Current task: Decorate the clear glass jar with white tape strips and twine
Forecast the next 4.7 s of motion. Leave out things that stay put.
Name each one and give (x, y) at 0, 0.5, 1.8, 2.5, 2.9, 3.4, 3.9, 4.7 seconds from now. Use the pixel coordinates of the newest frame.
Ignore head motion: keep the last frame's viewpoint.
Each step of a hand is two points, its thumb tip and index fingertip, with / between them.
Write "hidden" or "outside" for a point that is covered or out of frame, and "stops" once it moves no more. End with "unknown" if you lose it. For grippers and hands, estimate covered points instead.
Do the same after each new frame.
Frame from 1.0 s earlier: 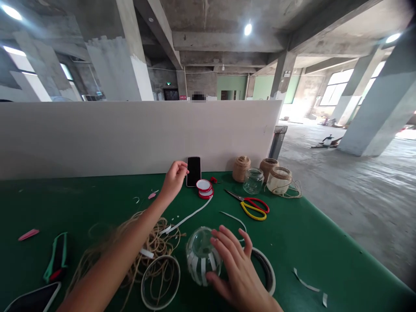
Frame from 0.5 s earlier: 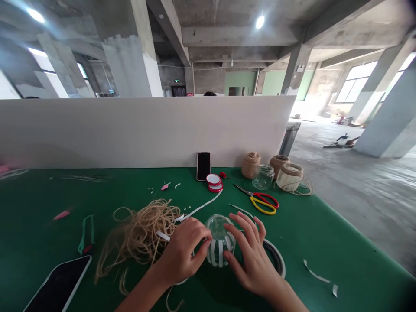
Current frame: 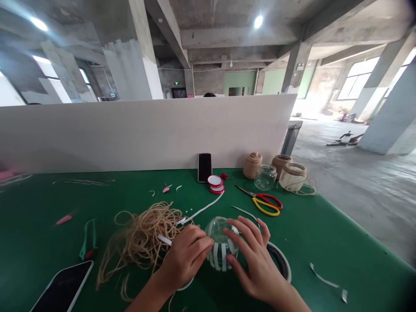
white tape backing strip: hidden hidden (202, 282) (165, 308) hidden hidden hidden hidden
left hand: (205, 245)/(213, 244) (207, 245)/(214, 244) (182, 302)/outside (160, 262)/(158, 260) (214, 252)/(218, 252) (212, 249)/(217, 247) (214, 246)/(216, 246) (212, 249)/(218, 245)
right hand: (233, 254)/(224, 233) (233, 255)/(223, 233) (233, 254)/(226, 233) (232, 254)/(228, 230) (232, 255)/(225, 240) (232, 256)/(224, 241) stops

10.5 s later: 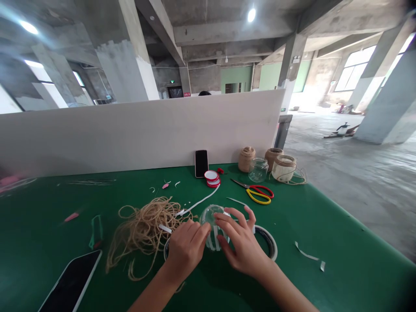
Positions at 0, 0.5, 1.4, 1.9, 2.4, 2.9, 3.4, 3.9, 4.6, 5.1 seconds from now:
clear glass jar with white tape strips: (214, 227) (214, 227) (216, 225) (220, 221) (214, 226) stops
white tape backing strip: hidden hidden (205, 262) (195, 261) (182, 256) (166, 250) (166, 250) hidden hidden hidden
left hand: (206, 230)/(209, 227) (206, 232)/(209, 230) (190, 279)/(193, 259) (188, 273)/(195, 263) (187, 237)/(192, 232) (210, 230)/(215, 228) (210, 229)/(213, 226) (196, 236)/(200, 234) (179, 227)/(182, 224) (209, 211)/(216, 214)
right hand: (222, 236)/(215, 227) (222, 236)/(215, 227) (224, 228)/(220, 218) (229, 220)/(226, 211) (221, 231)/(216, 216) (221, 233)/(216, 220) (218, 235)/(216, 221) (217, 235)/(216, 221) (220, 237)/(216, 218) (228, 229)/(222, 227)

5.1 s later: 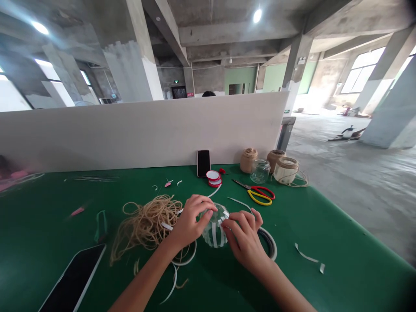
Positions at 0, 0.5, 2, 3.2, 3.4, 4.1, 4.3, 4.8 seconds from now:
left hand: (211, 209)/(217, 213) (212, 217)/(216, 222) (208, 222)/(215, 226) (209, 221)/(215, 226) (209, 222)/(215, 227) stops
right hand: (228, 227)/(223, 226) (224, 221)/(221, 222) (230, 231)/(225, 230) (227, 227)/(226, 227) (225, 224)/(224, 224) (224, 216)/(223, 220) (227, 214)/(225, 219) (232, 224)/(224, 227)

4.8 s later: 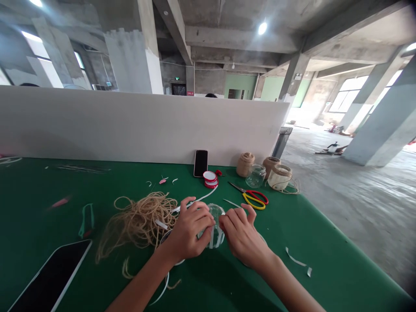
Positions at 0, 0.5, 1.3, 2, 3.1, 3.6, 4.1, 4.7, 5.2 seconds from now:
right hand: (230, 226)/(223, 227) (225, 219)/(222, 223) (226, 223)/(224, 225) (230, 219)/(223, 228) (229, 221)/(220, 223) (229, 220)/(222, 223) (226, 218)/(223, 223) stops

